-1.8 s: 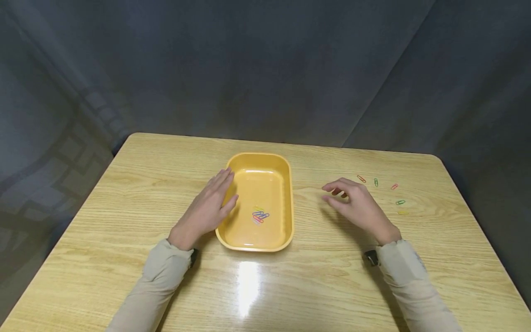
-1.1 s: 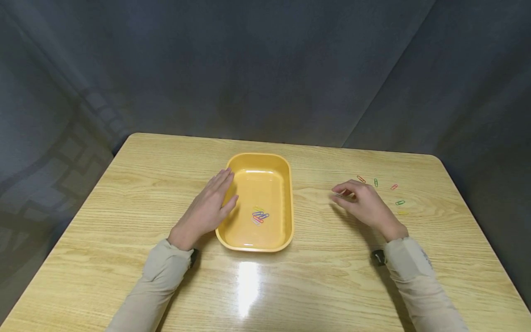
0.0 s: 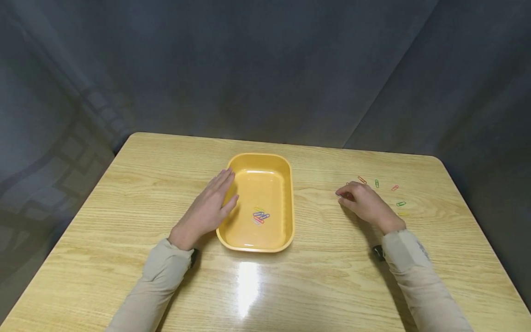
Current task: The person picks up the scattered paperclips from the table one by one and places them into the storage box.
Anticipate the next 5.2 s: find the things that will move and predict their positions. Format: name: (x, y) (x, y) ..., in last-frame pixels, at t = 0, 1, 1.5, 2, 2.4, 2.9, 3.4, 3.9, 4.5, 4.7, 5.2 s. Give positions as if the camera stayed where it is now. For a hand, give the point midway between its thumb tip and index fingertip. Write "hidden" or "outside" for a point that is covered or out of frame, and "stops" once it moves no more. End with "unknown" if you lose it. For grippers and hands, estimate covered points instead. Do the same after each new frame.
white paperclip: hidden (334, 197) (331, 195) (323, 194) (311, 193) (297, 193) (282, 194) (271, 196) (265, 198) (263, 199) (260, 204)
right hand: (343, 198) (341, 200) (337, 198) (329, 197) (317, 197) (301, 195) (285, 196) (273, 198) (267, 199) (266, 202) (262, 205)

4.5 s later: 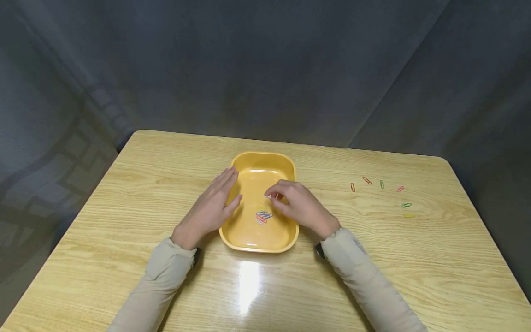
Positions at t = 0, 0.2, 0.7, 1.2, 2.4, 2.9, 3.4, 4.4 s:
right hand: (271, 199) (269, 201) (266, 205) (267, 206) (296, 187) (328, 180) (344, 180) (351, 186)

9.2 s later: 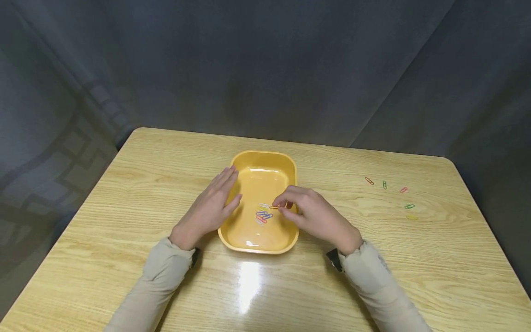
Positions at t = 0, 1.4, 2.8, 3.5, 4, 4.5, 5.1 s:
red paperclip: (275, 207) (256, 224) (259, 228) stops
right hand: (280, 209) (261, 225) (261, 229) (273, 214) (293, 210) (311, 213) (342, 214)

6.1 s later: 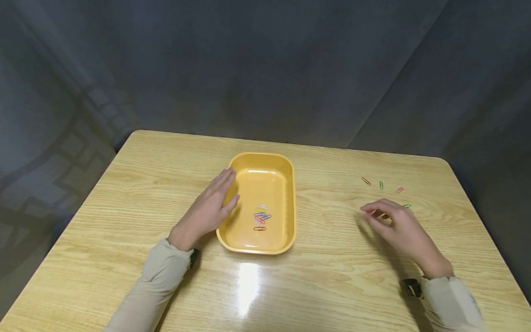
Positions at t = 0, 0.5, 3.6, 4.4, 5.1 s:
yellow paperclip: hidden hidden (408, 220) (399, 216) (385, 212)
right hand: (369, 216) (384, 217) (418, 225) (405, 218) (392, 215)

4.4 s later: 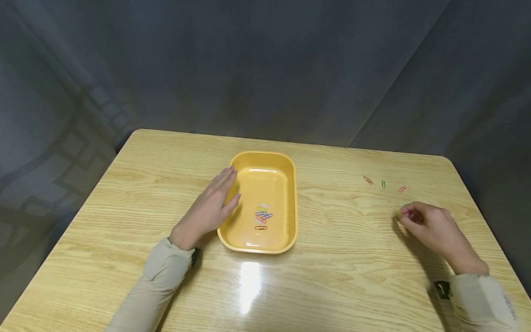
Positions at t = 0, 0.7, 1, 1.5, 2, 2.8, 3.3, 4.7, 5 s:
yellow paperclip: (402, 215) (388, 211) (380, 210) (367, 210) (353, 207) (329, 204) (316, 202) (270, 206) (263, 209)
right hand: (408, 218) (394, 214) (386, 213) (373, 214) (357, 211) (335, 207) (321, 206) (274, 210) (266, 212)

